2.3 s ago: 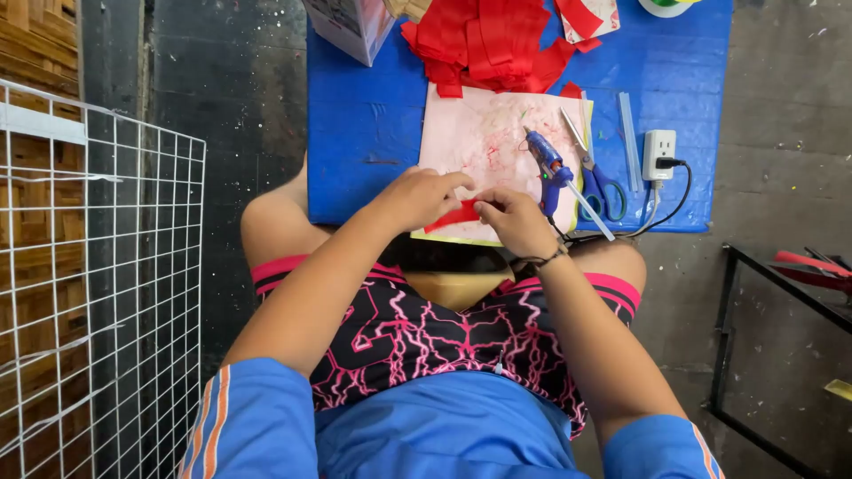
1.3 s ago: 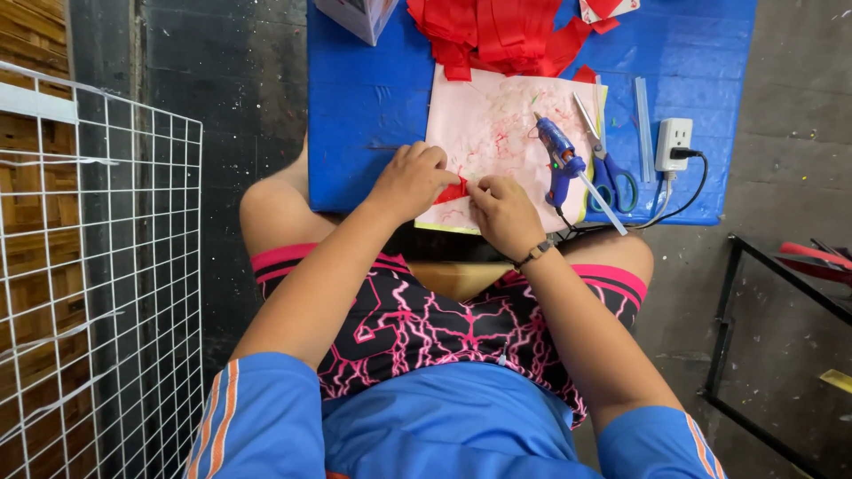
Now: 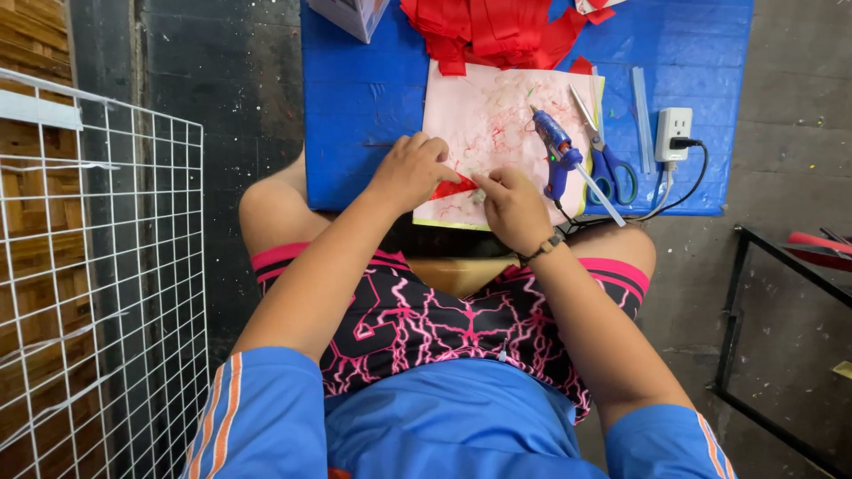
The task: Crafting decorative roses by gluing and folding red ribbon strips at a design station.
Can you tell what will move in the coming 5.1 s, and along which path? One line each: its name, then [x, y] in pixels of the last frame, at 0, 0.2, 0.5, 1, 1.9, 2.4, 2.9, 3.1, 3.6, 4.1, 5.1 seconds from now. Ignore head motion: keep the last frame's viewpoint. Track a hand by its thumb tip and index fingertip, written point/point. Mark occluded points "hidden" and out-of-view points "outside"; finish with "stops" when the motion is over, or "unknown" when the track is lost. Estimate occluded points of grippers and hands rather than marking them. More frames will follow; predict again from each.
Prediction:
red ribbon strip: [454, 188] [451, 188] [452, 188] [469, 185] [490, 260] [490, 283] [493, 290] [492, 288] [491, 286] [492, 289] [502, 290]
left hand: [443, 173]/[453, 183] [442, 174]/[451, 184] [441, 175]/[451, 181] [462, 180]/[458, 180] [484, 279]/[456, 211] [487, 297]/[454, 228] [486, 302]/[456, 234] [492, 307]/[460, 237] [495, 304]/[466, 240] [504, 314]/[461, 239] [503, 314]/[466, 240]
right hand: [488, 193]/[474, 179] [482, 195]/[477, 194] [483, 199]/[472, 193] [503, 226]/[505, 198] [496, 284]/[509, 278] [501, 314]/[505, 319] [514, 325]/[529, 322] [516, 313]/[529, 295] [520, 310]/[521, 311] [521, 312]/[522, 318] [521, 312]/[515, 319]

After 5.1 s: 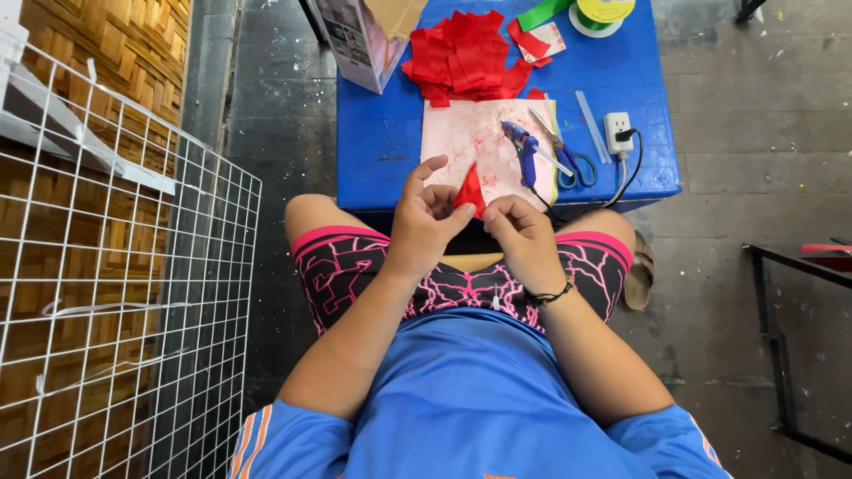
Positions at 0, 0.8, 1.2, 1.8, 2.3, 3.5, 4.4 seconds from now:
red ribbon strip: [470, 192] [476, 194] [480, 200] [481, 198] [488, 204] [481, 221] [485, 215]
left hand: [472, 208]/[440, 156] [478, 213]/[447, 151] [477, 217]/[455, 156] [480, 220]/[451, 152] [484, 226]/[458, 148] [475, 212]/[484, 209] [475, 211]/[483, 204]
right hand: [487, 210]/[485, 219] [500, 211]/[491, 226] [492, 229]/[491, 222] [490, 221]/[499, 218] [487, 223]/[496, 223] [499, 215]/[496, 215] [492, 216]/[490, 218]

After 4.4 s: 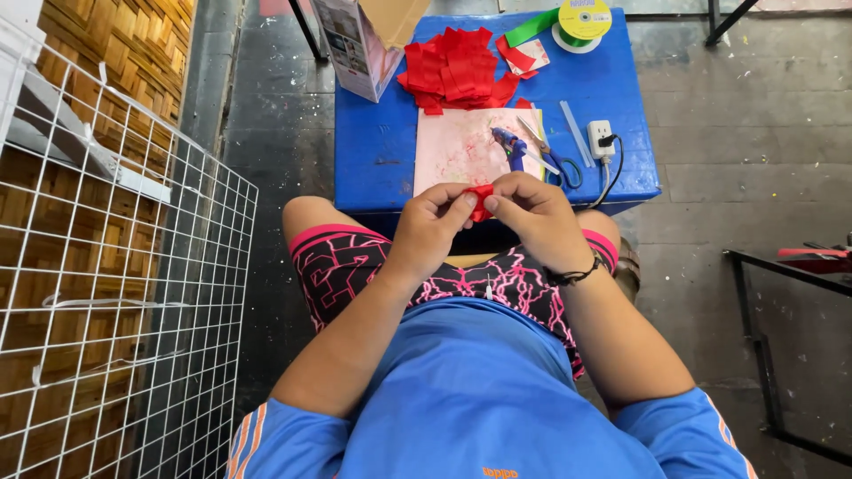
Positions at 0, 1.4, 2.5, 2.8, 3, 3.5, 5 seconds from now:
red ribbon strip: [481, 201] [481, 215] [485, 219] [484, 218] [482, 218] [482, 215] [499, 238]
left hand: [472, 196]/[478, 191] [474, 192]/[475, 197] [469, 213]/[471, 202] [471, 222]/[473, 208] [468, 220]/[468, 206] [474, 222]/[474, 202] [492, 230]/[489, 234]
right hand: [487, 201]/[485, 203] [491, 218]/[492, 219] [492, 240]/[501, 215] [495, 226]/[503, 221] [495, 225]/[501, 222] [497, 226]/[503, 221] [504, 238]/[508, 248]

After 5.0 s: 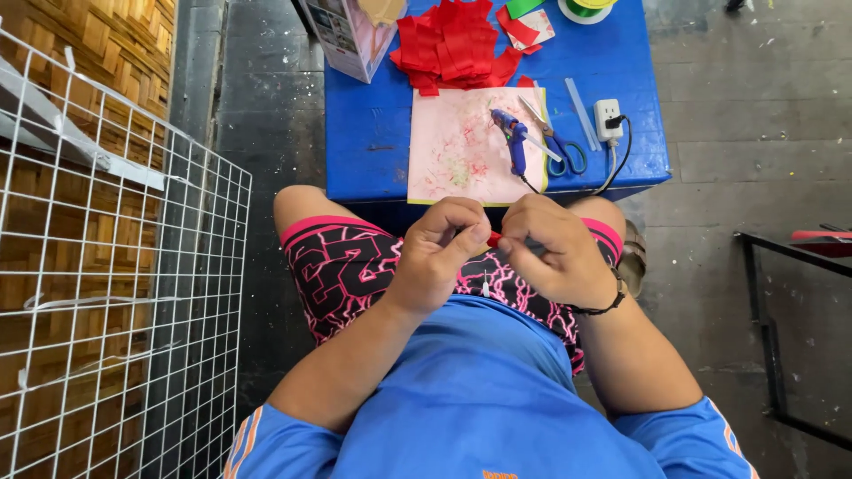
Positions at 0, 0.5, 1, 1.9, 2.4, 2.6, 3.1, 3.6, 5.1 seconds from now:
red ribbon strip: [494, 239] [496, 236] [491, 228] [453, 172] [431, 137] [425, 132] [433, 116] [449, 115] hidden
blue-handled scissors: [552, 137] [552, 137] [552, 137] [552, 137] [551, 130] [553, 135] [585, 125] [479, 158] [620, 153]
left hand: [487, 231]/[483, 235] [481, 225]/[479, 225] [479, 224]/[483, 209] [460, 174]/[456, 168] [438, 139]/[436, 141] [432, 133]/[429, 136] [445, 117]/[441, 116] [459, 113]/[452, 118] outside
right hand: [499, 240]/[503, 251] [506, 250]/[513, 238] [507, 234]/[514, 243] [469, 186]/[468, 182] [560, 156]/[569, 136] [556, 165]/[569, 143] [560, 219]/[561, 136] [483, 227]/[468, 169] [585, 162]/[613, 154]

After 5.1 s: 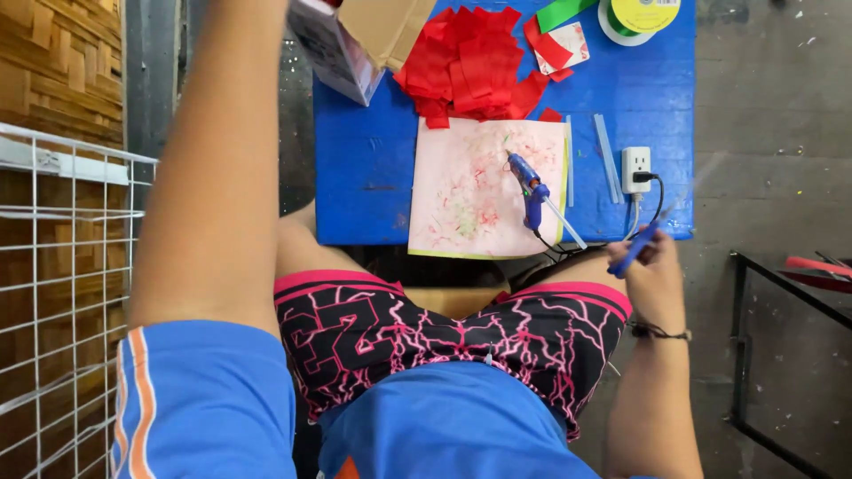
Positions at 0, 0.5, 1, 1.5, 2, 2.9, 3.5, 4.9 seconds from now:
blue-handled scissors: [648, 236] [579, 182] stops
red ribbon strip: hidden hidden hidden hidden [471, 123] [446, 207] stops
blue hot glue gun: [528, 184] [528, 184] [528, 184] [528, 184] [528, 184] [532, 178] [473, 201] [472, 199]
left hand: [406, 3]/[394, 5] [456, 92]/[459, 96] [478, 95]/[475, 95] [471, 87]/[477, 83] [468, 143]/[463, 137] [450, 227]/[445, 206] [446, 221]/[444, 204] [441, 222]/[443, 201]
right hand: [609, 244]/[639, 231] [579, 219]/[591, 194] [575, 264]/[594, 256] [577, 253]/[590, 253] [580, 252]/[590, 255] [519, 194]/[540, 190] [463, 210]/[478, 236] [461, 207]/[481, 221]

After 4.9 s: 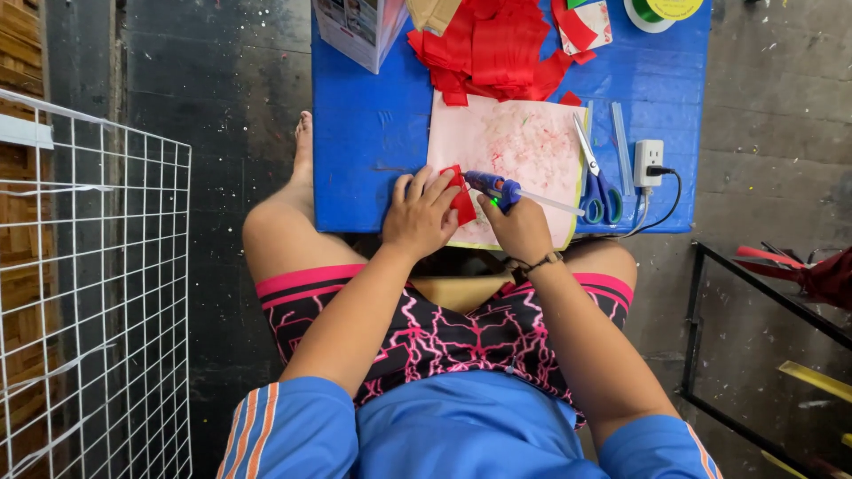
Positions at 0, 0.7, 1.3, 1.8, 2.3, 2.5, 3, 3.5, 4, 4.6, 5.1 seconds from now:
red ribbon strip: [459, 194] [460, 196] [460, 197] [460, 196] [461, 194] [461, 195] [454, 193] [461, 225] [460, 214] [448, 212] [447, 214]
blue hot glue gun: [494, 188] [498, 199] [502, 215] [505, 225] [536, 231] [557, 215] [543, 176] stops
left hand: [454, 210]/[458, 188] [454, 210]/[456, 189] [453, 211]/[456, 191] [452, 211]/[456, 191] [452, 203]/[453, 177] [446, 189]/[434, 167] [442, 177]/[438, 173] [467, 210]/[478, 188] [461, 198]/[463, 186] [438, 209]/[447, 209] [439, 207]/[448, 204]
right hand: [479, 196]/[496, 210] [485, 210]/[503, 222] [491, 229]/[509, 236] [497, 240]/[514, 240] [520, 247]/[534, 241] [545, 230]/[552, 227] [528, 191]/[543, 200] [511, 240]/[514, 234] [480, 213]/[476, 208] [469, 215]/[465, 210] [471, 218]/[464, 212]

